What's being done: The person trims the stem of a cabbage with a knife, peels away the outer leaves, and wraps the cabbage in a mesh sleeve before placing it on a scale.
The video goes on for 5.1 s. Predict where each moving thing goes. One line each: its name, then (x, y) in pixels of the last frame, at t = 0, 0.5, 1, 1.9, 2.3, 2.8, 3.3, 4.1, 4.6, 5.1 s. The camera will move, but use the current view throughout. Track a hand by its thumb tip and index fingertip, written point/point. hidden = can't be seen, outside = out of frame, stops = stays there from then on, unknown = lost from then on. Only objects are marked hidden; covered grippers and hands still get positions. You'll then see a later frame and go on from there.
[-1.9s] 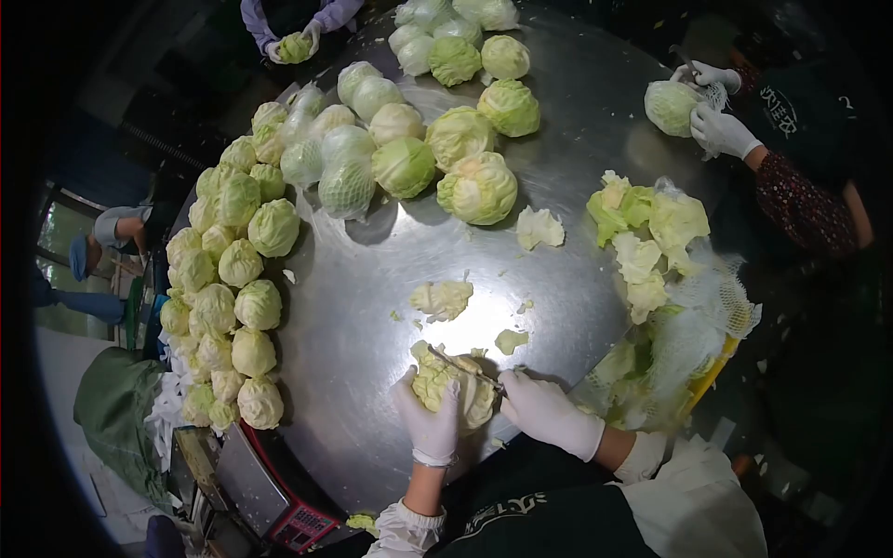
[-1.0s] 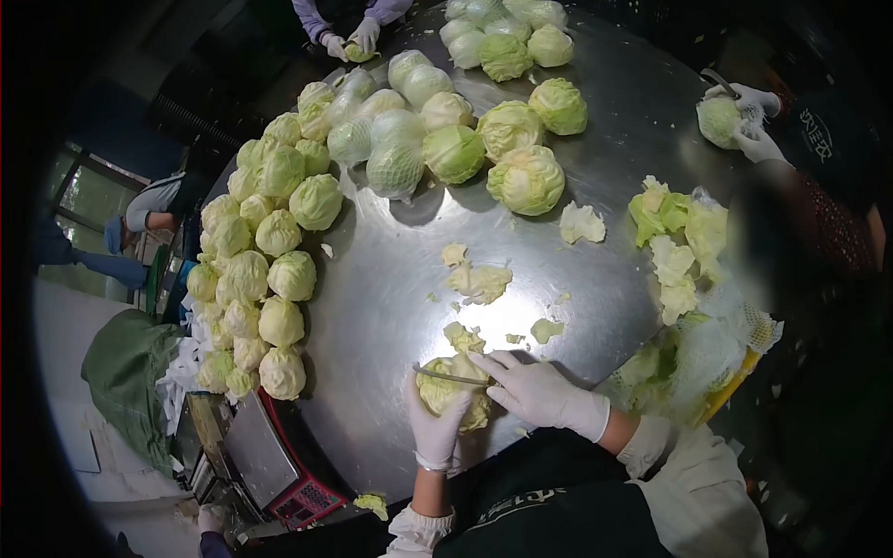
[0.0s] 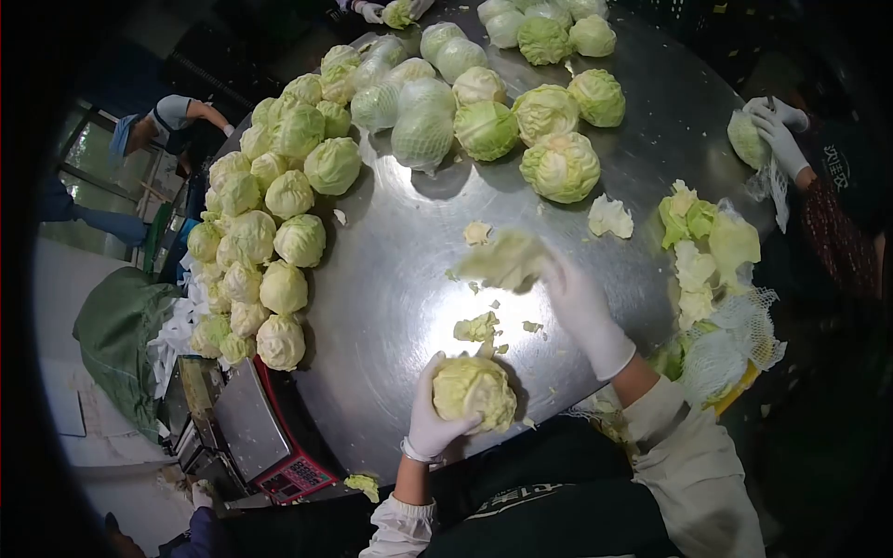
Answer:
small knife with wooden handle: (495, 298) (511, 320) (502, 348) (545, 326) (536, 366) (550, 271) (707, 334) (501, 365) (510, 384) (499, 366)
pale yellow-green cabbage: (472, 392) (471, 386) (470, 391) (454, 388) (238, 315) stops
light green cabbage: (561, 167) (561, 167) (561, 167) (561, 167) (561, 167) (561, 167) (567, 162) (475, 386) (479, 384) (462, 400)
left hand: (484, 413)/(446, 358) (454, 390)/(438, 363) (406, 389)/(456, 354) (471, 416)/(423, 370) (258, 313)/(212, 320) (366, 266)/(319, 215) (587, 177)/(535, 138) (481, 402)/(453, 375) (489, 398)/(463, 375) (462, 431)/(421, 383)
right hand: (545, 268)/(544, 244) (519, 369)/(518, 342) (510, 414)/(501, 349) (551, 358)/(554, 329) (543, 412)/(544, 375) (562, 318)/(566, 286) (692, 370)/(704, 356) (526, 399)/(527, 377) (538, 416)/(546, 405) (527, 392)/(528, 379)

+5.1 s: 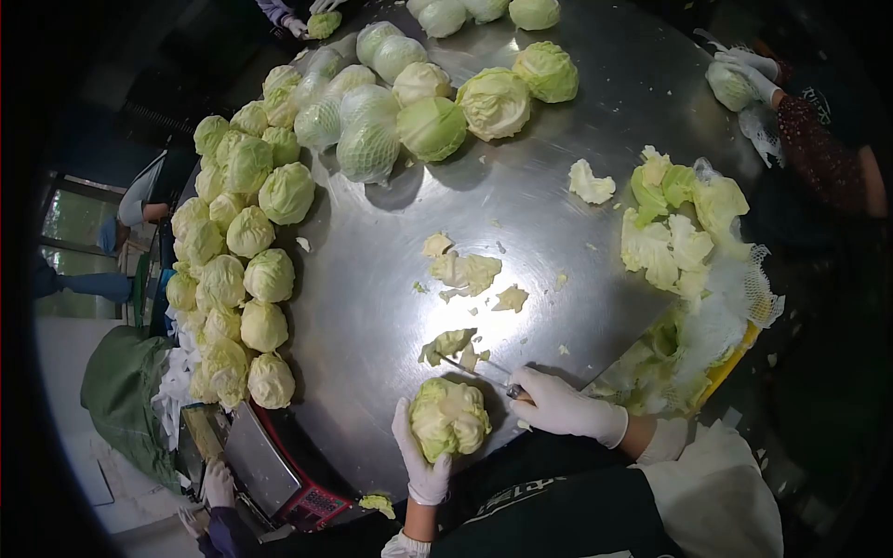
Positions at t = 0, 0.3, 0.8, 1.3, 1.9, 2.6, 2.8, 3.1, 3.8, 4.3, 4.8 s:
small knife with wooden handle: (481, 377) (451, 415) (466, 345) (481, 363) (470, 351) (459, 337) (464, 345) (477, 351) (511, 333) (537, 318) (525, 292)
light green cabbage: (449, 417) (447, 428) (485, 424) (461, 401) (420, 408) (453, 404) (444, 382) (404, 386) (356, 405) (181, 321) (186, 283)
left hand: (452, 451)/(405, 407) (458, 440)/(417, 422) (497, 443)/(452, 430) (475, 429)/(415, 401) (430, 430)/(382, 412) (441, 437)/(423, 385) (429, 420)/(387, 381) (405, 399)/(361, 375) (296, 435)/(328, 383) (187, 321)/(152, 335) (202, 269)/(168, 264)
right hand: (514, 399)/(514, 385) (490, 432)/(474, 389) (501, 379)/(492, 352) (491, 413)/(498, 354) (465, 424)/(461, 366) (477, 389)/(472, 326) (479, 400)/(470, 348) (472, 357)/(474, 347) (542, 344)/(535, 309) (561, 359)/(560, 328) (544, 337)/(543, 312)

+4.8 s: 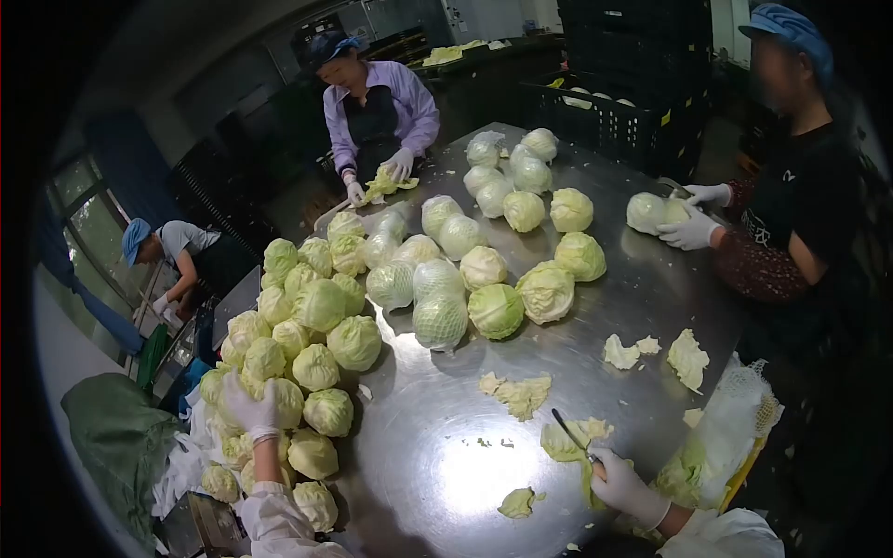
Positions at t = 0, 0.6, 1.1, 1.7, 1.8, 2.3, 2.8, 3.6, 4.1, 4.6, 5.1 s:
small knife with wooden handle: (576, 441) (602, 439) (540, 510) (545, 508) (549, 508) (528, 487) (526, 507) (511, 468) (529, 455) (546, 442) (534, 473)
bright green cabbage: (495, 311) (493, 320) (503, 531) (529, 511) (529, 510) (522, 505) (504, 527) (529, 528) (503, 551) (508, 544) (519, 543)
left hand: (268, 384)/(233, 366) (512, 342)/(496, 292) (469, 514)/(512, 516) (551, 511)/(513, 499) (550, 510)/(514, 498) (536, 499)/(508, 492) (512, 531)/(478, 518) (549, 532)/(522, 530) (488, 553)/(469, 552) (495, 548)/(479, 530) (529, 557)/(499, 530)
right hand: (592, 473)/(590, 454) (613, 468)/(615, 449) (580, 527)/(569, 509) (581, 531)/(576, 511) (583, 532)/(579, 513) (562, 506)/(568, 498) (559, 523)/(554, 506) (539, 481)/(530, 472) (533, 527)/(537, 477) (565, 475)/(563, 450) (570, 487)/(560, 477)

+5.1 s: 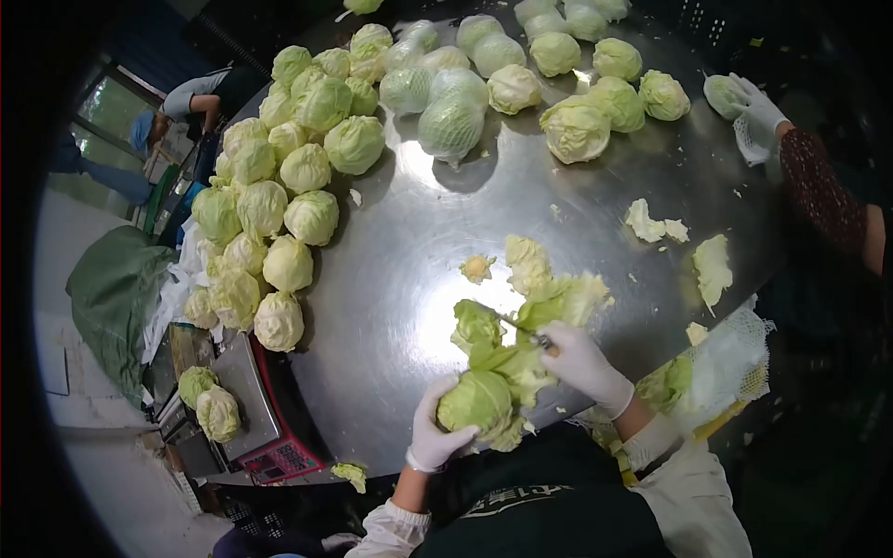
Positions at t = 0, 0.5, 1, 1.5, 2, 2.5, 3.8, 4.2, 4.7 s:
small knife with wooden handle: (513, 324) (577, 302) (594, 336) (607, 330) (604, 339) (609, 337) (513, 397) (505, 372) (503, 349)
bright green cabbage: (474, 405) (446, 365) (294, 294) (205, 204) (215, 176) stops
pale wrinkled cabbage: (575, 128) (575, 128) (575, 128) (575, 128) (575, 128) (560, 154) (473, 384) (472, 381) (483, 385)
left hand: (478, 427)/(455, 383) (442, 382)/(418, 345) (238, 311)/(271, 280) (171, 201)/(194, 192) (476, 138)/(457, 92) (577, 157)/(545, 123) (469, 380)/(439, 360) (470, 374)/(439, 356) (488, 395)/(448, 377)
right hand: (547, 354)/(540, 339) (585, 333)/(589, 301) (592, 362)/(593, 351) (592, 353)/(600, 333) (597, 360)/(600, 352) (602, 357)/(609, 347) (540, 442)/(543, 411) (533, 410)/(540, 395) (530, 385)/(531, 377)

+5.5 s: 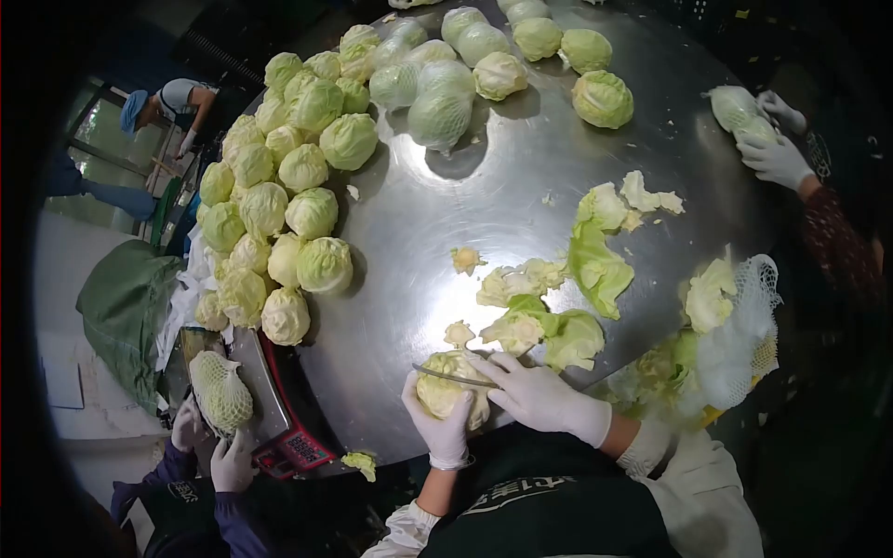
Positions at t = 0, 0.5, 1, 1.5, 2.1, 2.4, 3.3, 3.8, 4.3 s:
small knife with wooden handle: (458, 378) (478, 290) (490, 321) (503, 354) (514, 346) (514, 351) (515, 364) (500, 398) (563, 276)
pale wrinkled cabbage: (452, 386) (465, 389) (472, 397) (477, 370) (509, 359) (526, 359) (506, 379) (510, 368) (515, 379)
left hand: (469, 393)/(416, 373) (478, 410)/(416, 378) (478, 421)/(419, 376) (496, 398)/(450, 347) (523, 359)/(497, 327) (534, 372)/(503, 335) (531, 406)/(466, 350) (535, 403)/(482, 340) (538, 409)/(493, 344)
right hand: (492, 394)/(478, 357) (497, 312)/(490, 290) (484, 394)/(478, 335) (522, 395)/(524, 341) (554, 370)/(537, 321) (555, 329)/(545, 301) (523, 393)/(521, 339) (535, 416)/(520, 362) (571, 312)/(573, 287)

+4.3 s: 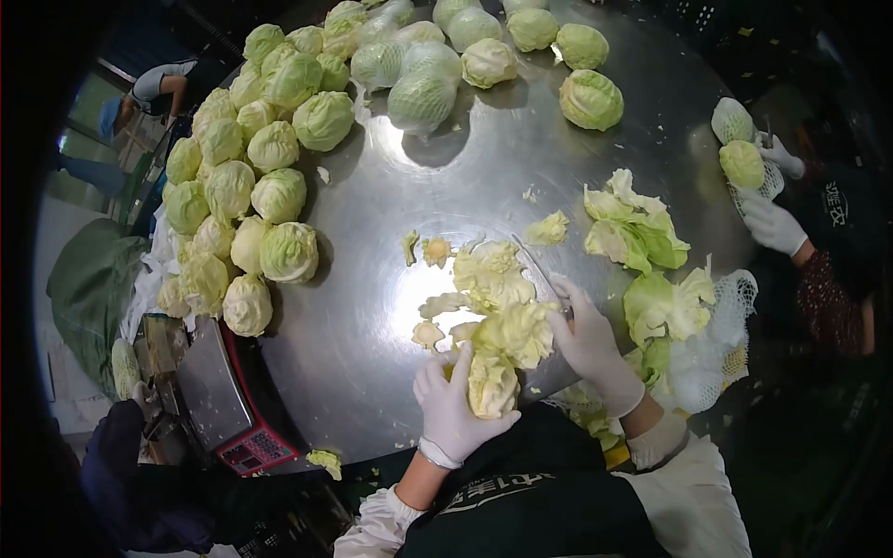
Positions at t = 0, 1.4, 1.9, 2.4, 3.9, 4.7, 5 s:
small knife with wooden handle: (543, 276) hidden hidden (502, 346) (477, 339) (420, 433) (526, 343)
pale wrinkled cabbage: (488, 382) (474, 399) (413, 394) (472, 377) (459, 378) (455, 351) (346, 336)
left hand: (513, 415)/(468, 346) (481, 441)/(470, 402) (385, 417)/(417, 380) (477, 410)/(455, 370) (469, 407)/(421, 364) (437, 369)/(444, 343) (343, 360)/(313, 333)
right hand: (549, 315)/(552, 289) (488, 379)/(489, 352) (636, 335)/(636, 317) (489, 414)/(497, 352) (493, 369)/(498, 357) (435, 428)/(426, 411) (511, 374)/(511, 335)

